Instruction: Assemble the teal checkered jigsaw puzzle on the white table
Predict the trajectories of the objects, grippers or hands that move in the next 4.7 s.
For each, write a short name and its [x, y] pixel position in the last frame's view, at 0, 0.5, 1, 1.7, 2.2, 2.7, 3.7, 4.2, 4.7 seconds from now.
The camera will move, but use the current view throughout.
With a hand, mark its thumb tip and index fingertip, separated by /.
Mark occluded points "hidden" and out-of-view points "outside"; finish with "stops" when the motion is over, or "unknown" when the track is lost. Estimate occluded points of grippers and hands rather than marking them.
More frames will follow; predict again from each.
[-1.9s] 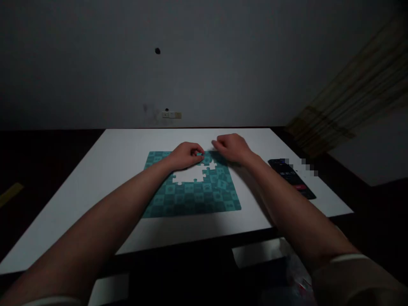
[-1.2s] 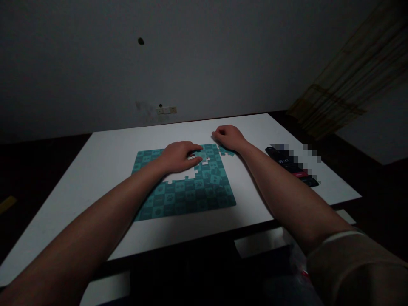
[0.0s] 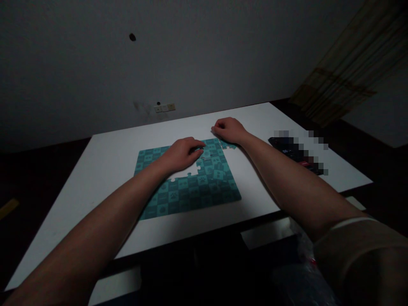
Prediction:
teal jigsaw piece: [228, 145] [228, 145] [228, 145] [227, 135] [195, 142] [194, 147] [198, 150] [193, 162] [199, 144]
left hand: [199, 151]/[205, 147] [199, 153]/[206, 149] [201, 157]/[206, 150] [193, 149]/[202, 143] [188, 137]/[190, 134] [201, 158]/[202, 137] [189, 152]/[197, 140] [185, 146]/[192, 146] [181, 141]/[189, 140]
right hand: [211, 129]/[217, 133] [210, 130]/[216, 133] [210, 130]/[216, 133] [219, 143]/[222, 140] [191, 145]/[195, 140] [193, 146]/[194, 144] [194, 148]/[196, 145] [192, 164]/[193, 157] [192, 145]/[194, 140]

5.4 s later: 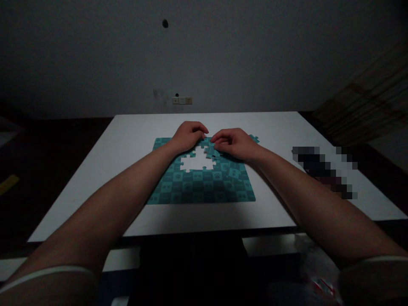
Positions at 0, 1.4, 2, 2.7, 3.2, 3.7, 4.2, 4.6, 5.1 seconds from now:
teal jigsaw piece: [210, 150] [190, 153] [193, 160] stops
teal jigsaw piece: [254, 139] [254, 139] [254, 139] [254, 139] [254, 139] [232, 130] [222, 129] [220, 129] hidden
left hand: [202, 136]/[207, 135] [189, 145]/[195, 144] [189, 143]/[195, 143] stops
right hand: [211, 150]/[212, 145] [191, 155]/[197, 151] [199, 160]/[198, 158] [219, 139]/[215, 137] [254, 144]/[259, 146] [237, 127]/[240, 131] [219, 134]/[222, 132] [218, 134]/[220, 130] unknown

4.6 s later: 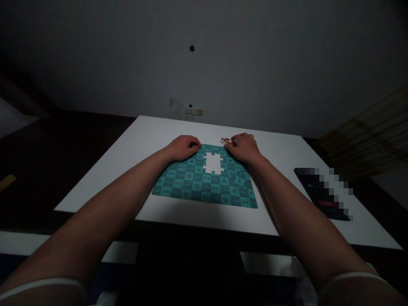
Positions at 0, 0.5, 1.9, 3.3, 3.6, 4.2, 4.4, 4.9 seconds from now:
teal jigsaw piece: [228, 141] hidden [215, 161] [214, 151] [210, 157] [209, 160] [209, 160] [211, 155]

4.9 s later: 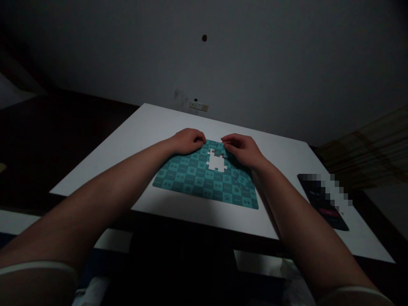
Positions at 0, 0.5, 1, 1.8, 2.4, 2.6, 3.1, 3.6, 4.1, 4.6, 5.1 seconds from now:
right hand: [218, 148]/[218, 143] [213, 158]/[211, 152] [213, 158]/[211, 154] [213, 159]/[211, 156] [213, 161]/[212, 158] [213, 161]/[212, 155] [216, 163]/[216, 155] [216, 163]/[215, 154] [217, 159]/[214, 155] [216, 160]/[212, 154] [215, 160]/[211, 150]

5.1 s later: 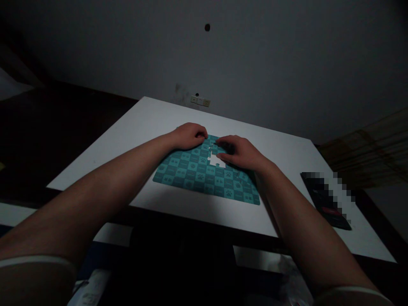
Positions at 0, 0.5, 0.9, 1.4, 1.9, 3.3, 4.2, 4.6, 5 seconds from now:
left hand: [201, 140]/[206, 140] [201, 140]/[207, 140] [202, 140]/[206, 140] [201, 140]/[207, 140] [202, 140]/[207, 140] [201, 140]/[207, 140] [202, 139]/[207, 140] [206, 144]/[213, 142] [211, 152]/[216, 147]
right hand: [217, 156]/[212, 146] [215, 154]/[212, 150] [214, 154]/[212, 149] [216, 154]/[213, 151] [215, 156]/[211, 153] [216, 155]/[210, 152] [221, 158]/[219, 144] [222, 158]/[222, 150] [222, 157]/[222, 149]

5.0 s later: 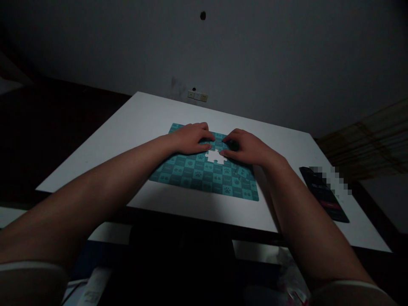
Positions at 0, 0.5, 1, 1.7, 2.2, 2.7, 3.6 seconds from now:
teal jigsaw piece: [242, 172] [242, 172] [242, 172] [242, 172] [242, 172] [242, 172] [222, 160]
right hand: [220, 154]/[220, 145] [220, 152]/[219, 145] [219, 153]/[219, 146] [219, 153]/[219, 147] [217, 161]/[223, 158] unknown

